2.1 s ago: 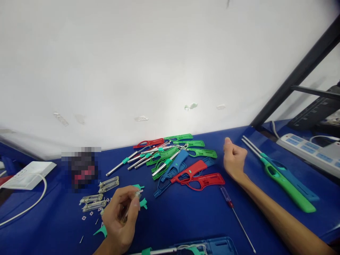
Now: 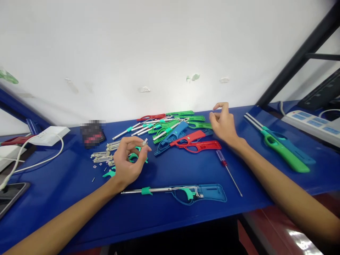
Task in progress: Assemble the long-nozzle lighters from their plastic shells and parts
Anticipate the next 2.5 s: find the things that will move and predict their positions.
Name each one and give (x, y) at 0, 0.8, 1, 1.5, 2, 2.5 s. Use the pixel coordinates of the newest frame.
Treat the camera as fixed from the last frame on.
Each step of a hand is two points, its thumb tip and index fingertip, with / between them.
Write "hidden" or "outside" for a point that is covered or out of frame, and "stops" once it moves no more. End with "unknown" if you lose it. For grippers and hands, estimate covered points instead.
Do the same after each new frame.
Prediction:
clear plastic lighter fuel tank: (140, 149) (146, 147) (147, 146) (147, 146) (154, 146) (157, 152)
left hand: (148, 147)/(142, 143) (154, 147)/(150, 139) (152, 145)/(152, 142) (155, 147)/(152, 143) (156, 147)/(151, 143) (160, 153)/(155, 149)
right hand: (205, 114)/(209, 108) (196, 122)/(198, 114) (191, 127)/(192, 120) (184, 140)/(183, 133) (190, 137)/(183, 136) (177, 146)/(172, 141)

